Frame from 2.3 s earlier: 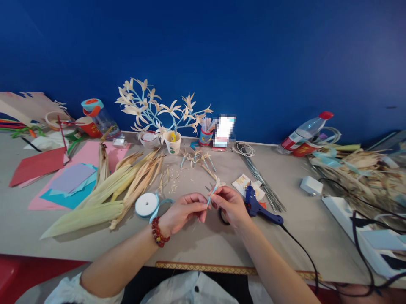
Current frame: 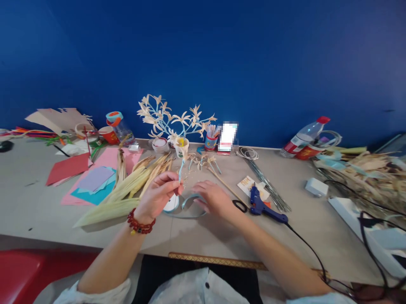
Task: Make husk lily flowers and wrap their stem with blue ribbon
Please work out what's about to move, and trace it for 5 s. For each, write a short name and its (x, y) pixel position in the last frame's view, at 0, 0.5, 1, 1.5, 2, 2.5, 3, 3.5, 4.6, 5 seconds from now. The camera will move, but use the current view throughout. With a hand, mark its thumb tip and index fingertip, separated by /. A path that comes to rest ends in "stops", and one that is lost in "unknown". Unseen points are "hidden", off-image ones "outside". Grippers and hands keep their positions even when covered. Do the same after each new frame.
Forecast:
husk lily flower with blue-wrapped wire stem: (181, 166) (199, 172) (212, 172) (213, 173) (212, 173) (212, 173) (215, 174) (216, 175) (222, 182) (226, 182)
light blue ribbon on white spool: (171, 203) (186, 217) (174, 196) (174, 194) (174, 195) (174, 195) (177, 195) (177, 195) (175, 194) (174, 195)
left hand: (178, 182)/(176, 181) (196, 186)/(195, 188) (208, 185)/(208, 186) (209, 187)/(208, 188) (208, 189)/(207, 192) (209, 190)/(210, 194) (210, 188)/(211, 195) (209, 186)/(210, 194) (211, 189)/(209, 195) (209, 196)/(213, 192)
right hand: (195, 202)/(191, 197) (213, 185)/(208, 184) (219, 186)/(219, 175) (213, 188)/(214, 192) (213, 186)/(215, 192) (213, 186)/(212, 186) (215, 186)/(214, 189) (215, 188)/(214, 189) (213, 192)/(216, 194) (214, 191)/(216, 193)

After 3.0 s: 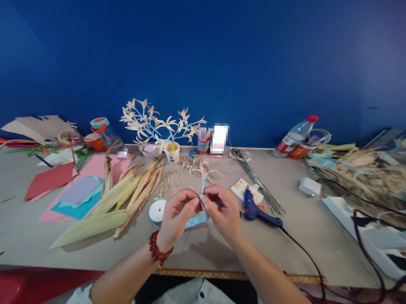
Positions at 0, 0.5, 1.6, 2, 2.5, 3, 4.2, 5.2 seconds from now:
husk lily flower with blue-wrapped wire stem: (203, 182) (204, 183) (211, 190) (215, 190) (215, 188) (215, 190) (215, 186) (212, 185)
light blue ribbon on white spool: (157, 210) (157, 211) (149, 210) (148, 212) (148, 213) (151, 212) (155, 212) (154, 213)
left hand: (198, 198)/(199, 205) (197, 195)/(198, 204) (198, 199)/(197, 206) (197, 207)/(201, 203) (197, 204)/(200, 202) (199, 200)/(200, 200) stops

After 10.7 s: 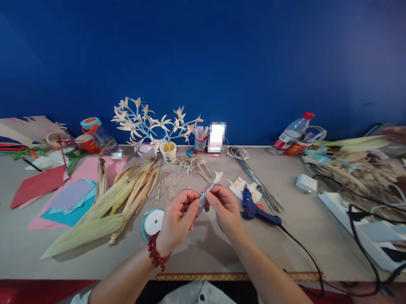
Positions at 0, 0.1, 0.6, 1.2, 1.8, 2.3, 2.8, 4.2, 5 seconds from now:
light blue ribbon on white spool: (154, 223) (154, 223) (153, 223) (153, 223) (154, 223) (153, 223) (154, 223) (152, 231) (171, 245)
right hand: (207, 194)/(206, 196) (208, 195)/(207, 199) (211, 198)/(209, 201) (212, 198)/(208, 202) (213, 198)/(209, 202) (212, 196)/(206, 197) (203, 200)/(203, 205) (203, 194)/(207, 195) (203, 196)/(206, 197)

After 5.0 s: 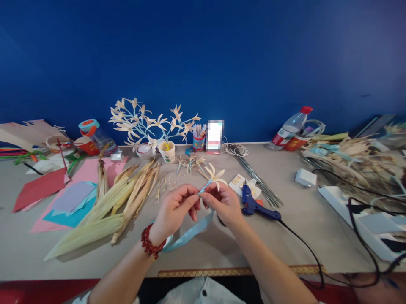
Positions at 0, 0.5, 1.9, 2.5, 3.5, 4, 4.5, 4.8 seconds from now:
husk lily flower with blue-wrapped wire stem: (209, 182) (209, 180) (213, 182) (213, 181) (204, 182) (200, 183) stops
light blue ribbon on white spool: (170, 242) (154, 228) (179, 246) (180, 245) (175, 248) (164, 241) stops
right hand: (201, 193)/(204, 194) (202, 194)/(204, 194) (203, 199)/(207, 199) (205, 199)/(205, 198) (200, 199)/(204, 201) (198, 204)/(202, 206) (200, 201)/(204, 204) (197, 203)/(201, 204)

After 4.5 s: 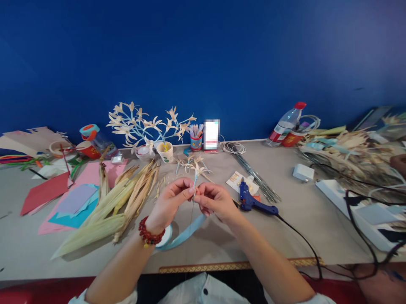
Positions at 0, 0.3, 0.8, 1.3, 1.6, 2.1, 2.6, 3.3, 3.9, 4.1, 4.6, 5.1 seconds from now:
husk lily flower with blue-wrapped wire stem: (195, 179) (194, 179) (192, 181) (190, 181) (186, 180) (184, 180) (178, 183) (115, 175) (91, 179) (135, 174) (169, 185) (167, 188)
light blue ribbon on white spool: (164, 236) (163, 235) (163, 235) (163, 234) (163, 234) (162, 233) (161, 233) (178, 221) (158, 230) (159, 228) (170, 228) (173, 224)
left hand: (196, 189)/(194, 190) (193, 188)/(192, 192) (194, 192)/(191, 191) (192, 193)/(190, 193) (192, 190)/(191, 195) (188, 190)/(186, 194) (184, 193)/(183, 194) (127, 188)/(127, 184) (102, 183)/(109, 185) (152, 181)/(151, 183) (181, 193)/(180, 195) (181, 198)/(181, 201)
right hand: (195, 197)/(200, 200) (192, 199)/(197, 200) (193, 195)/(198, 199) (190, 195)/(196, 200) (192, 196)/(197, 200) (189, 194)/(193, 200) (188, 196)/(192, 201) (199, 223)/(196, 210) outside/(148, 267) (170, 287)/(165, 261) (216, 229)/(211, 228) (264, 210)/(256, 194)

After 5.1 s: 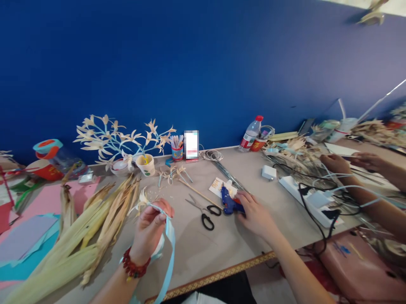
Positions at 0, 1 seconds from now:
dark blue hot glue gun: (232, 203) (237, 185)
right hand: (243, 211)/(235, 197) (240, 190)/(235, 184)

